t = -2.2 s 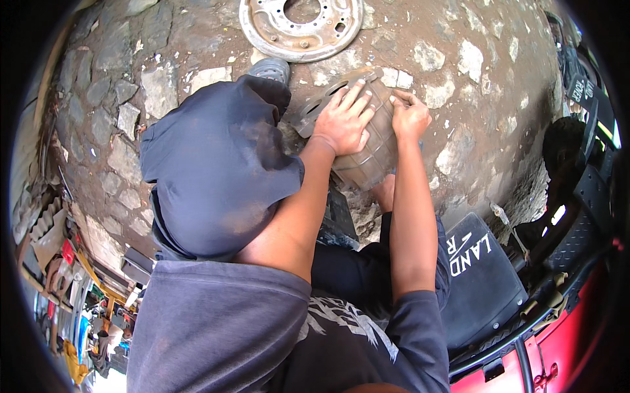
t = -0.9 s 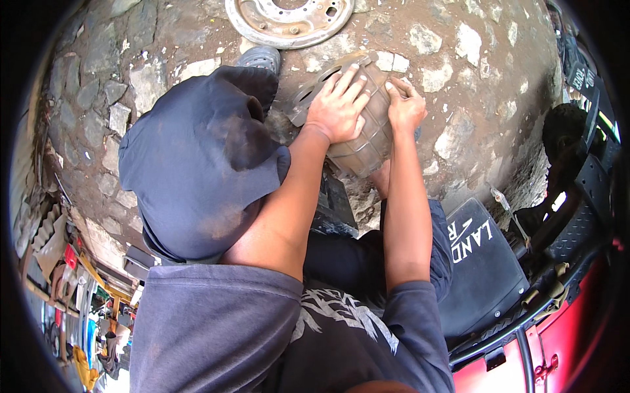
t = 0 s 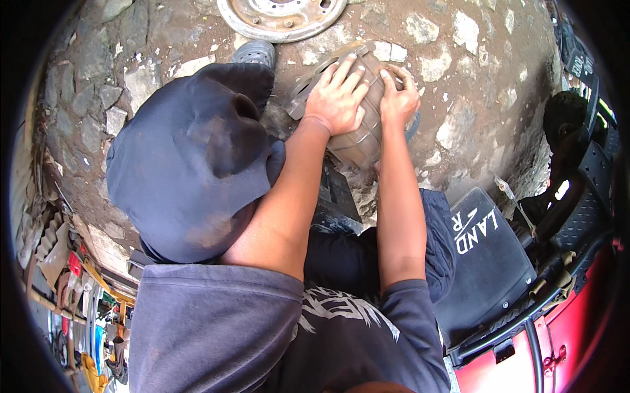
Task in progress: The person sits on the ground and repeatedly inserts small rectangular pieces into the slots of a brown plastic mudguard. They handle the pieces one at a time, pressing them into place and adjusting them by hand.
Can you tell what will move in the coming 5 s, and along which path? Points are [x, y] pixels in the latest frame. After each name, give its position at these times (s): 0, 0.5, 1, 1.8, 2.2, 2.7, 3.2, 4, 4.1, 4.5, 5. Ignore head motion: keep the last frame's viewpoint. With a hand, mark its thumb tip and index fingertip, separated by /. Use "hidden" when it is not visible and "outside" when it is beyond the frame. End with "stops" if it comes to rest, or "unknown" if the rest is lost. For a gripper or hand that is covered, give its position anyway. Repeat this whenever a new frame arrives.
brown ribbed housing: [348, 109] [349, 109] [350, 109] [348, 110] [351, 109] [353, 108] [352, 109] [350, 110] [351, 112] [368, 138] [360, 129]
small brown sandpaper piece: [395, 80] [396, 77] [392, 76] [387, 71] [386, 60] [385, 63] [384, 62] [377, 59] [383, 64] [461, 108] [526, 172]
right hand: [385, 71]/[389, 67] [384, 72]/[390, 68] [381, 71]/[388, 66] [379, 67]/[382, 60] [375, 62]/[380, 55] [373, 63]/[376, 56] [375, 65]/[379, 57] [370, 60]/[373, 54] [375, 66]/[377, 58] [436, 107]/[445, 96] [539, 183]/[536, 162]

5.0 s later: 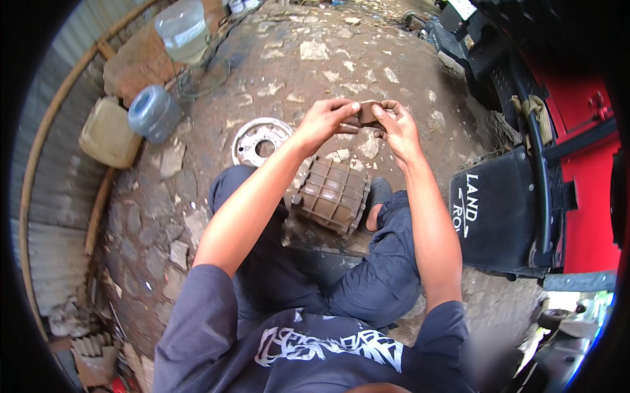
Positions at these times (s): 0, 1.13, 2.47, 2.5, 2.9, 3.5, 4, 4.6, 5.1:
small brown sandpaper piece: [367, 113] [352, 96] [353, 107] [353, 107] [357, 103] [358, 104] [356, 108] [356, 111] [360, 133]
left hand: [357, 106]/[360, 106] [358, 99]/[357, 85] [347, 105]/[343, 95] [347, 102]/[343, 90] [352, 105]/[352, 87] [349, 110]/[351, 88] [351, 113]/[347, 101] [351, 118]/[352, 103] [348, 134]/[357, 120]
right hand: [373, 108]/[375, 107] [360, 103]/[361, 92] [364, 108]/[360, 96] [365, 107]/[361, 94] [367, 101]/[362, 93] [357, 114]/[365, 91] [358, 118]/[361, 102] [360, 119]/[362, 105] [361, 117]/[354, 129]

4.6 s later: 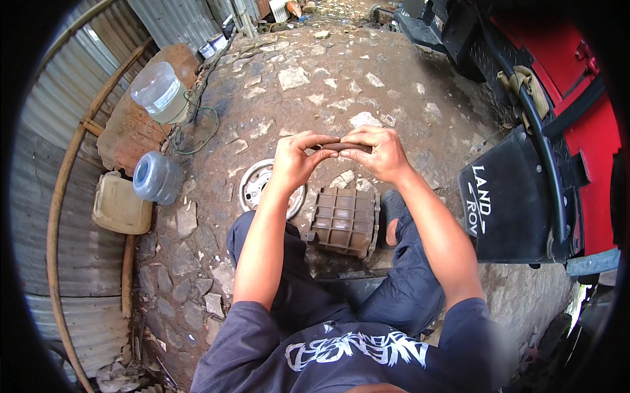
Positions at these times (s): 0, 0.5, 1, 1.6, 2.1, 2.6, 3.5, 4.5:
small brown sandpaper piece: [341, 146] [350, 169] [337, 148] [337, 148] [339, 147] [359, 160] [348, 199] [349, 199]
left hand: [337, 156]/[334, 140] [338, 173]/[343, 157] [331, 156]/[331, 145] [333, 148]/[328, 147] [339, 139]/[340, 144] [328, 205]/[313, 204] [320, 203]/[321, 214] [320, 201]/[322, 214]
right hand: [346, 154]/[345, 139] [345, 154]/[343, 165] [342, 155]/[341, 148] [337, 156]/[338, 146] [348, 150]/[349, 143] [355, 166]/[357, 161] [347, 202]/[348, 198] [346, 202]/[347, 199]

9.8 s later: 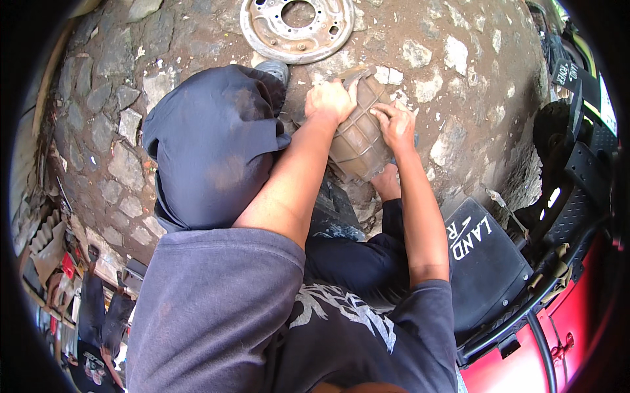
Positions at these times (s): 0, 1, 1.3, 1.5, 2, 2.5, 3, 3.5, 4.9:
small brown sandpaper piece: [379, 112] [384, 123] [385, 124] [376, 113] [378, 111] [384, 116] [389, 120] [391, 125] [388, 129]
right hand: [374, 114]/[377, 108] [381, 123]/[381, 117] [383, 127]/[383, 121] [375, 116]/[376, 110] [376, 116]/[377, 110] [381, 118]/[382, 112] [385, 121]/[389, 117] [385, 122]/[391, 119] [387, 124]/[392, 125]

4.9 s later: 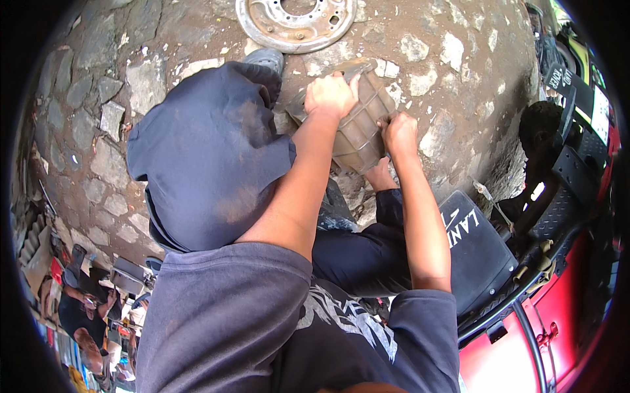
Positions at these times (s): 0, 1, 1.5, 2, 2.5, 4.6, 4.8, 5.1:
brown ribbed housing: [357, 119] [358, 117] [357, 119] [361, 123] [365, 152] [348, 113] stops
small brown sandpaper piece: [384, 123] [391, 114] [387, 123] hidden hidden [364, 98] [361, 101] [367, 96]
left hand: [357, 77]/[336, 82] [356, 77]/[336, 82] [358, 76]/[337, 83] [359, 75]/[338, 80] [419, 132]/[400, 117] [365, 103]/[365, 97] [361, 107]/[362, 102] [367, 102]/[367, 99]
right hand: [383, 118]/[387, 118] [386, 117]/[387, 115] [390, 122]/[386, 119] [399, 129]/[402, 125] [404, 164]/[407, 163] [374, 127]/[390, 128] unknown

